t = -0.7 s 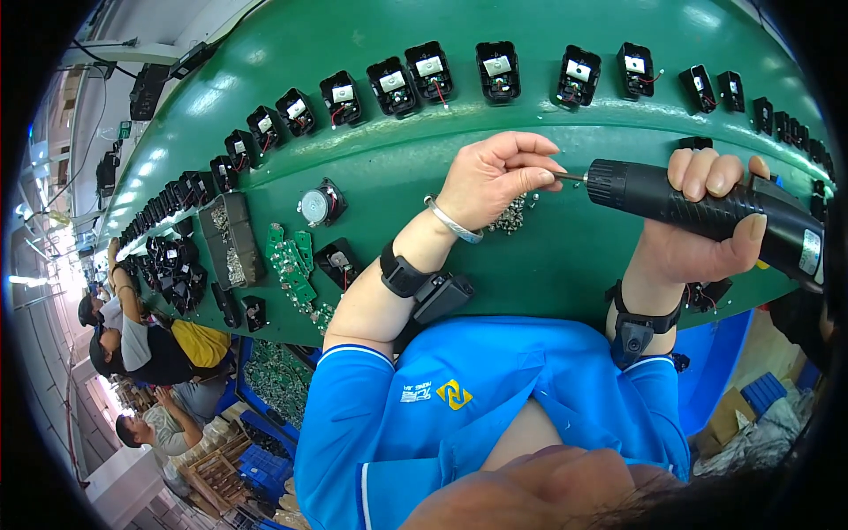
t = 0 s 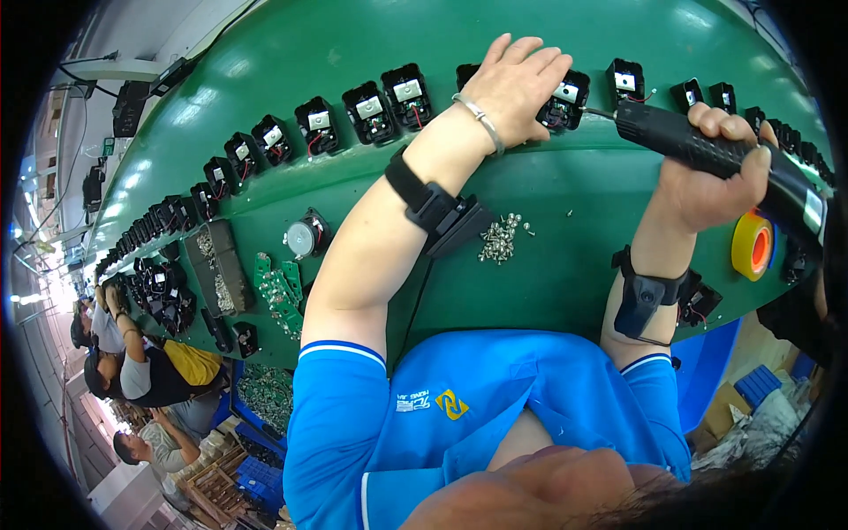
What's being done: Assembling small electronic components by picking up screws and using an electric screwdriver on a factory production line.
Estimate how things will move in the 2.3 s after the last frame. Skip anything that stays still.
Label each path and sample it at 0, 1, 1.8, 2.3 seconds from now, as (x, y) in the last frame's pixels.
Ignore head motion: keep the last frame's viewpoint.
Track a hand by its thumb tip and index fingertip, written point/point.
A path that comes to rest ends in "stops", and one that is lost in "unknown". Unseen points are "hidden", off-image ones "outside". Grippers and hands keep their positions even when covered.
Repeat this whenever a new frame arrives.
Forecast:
black electric screwdriver: (726, 156) (679, 108) (667, 101) (664, 101)
small silver screw: (586, 110) (550, 93) hidden hidden
right hand: (759, 161)/(758, 123) (696, 92)/(692, 61) (664, 89)/(671, 50) (671, 91)/(676, 50)

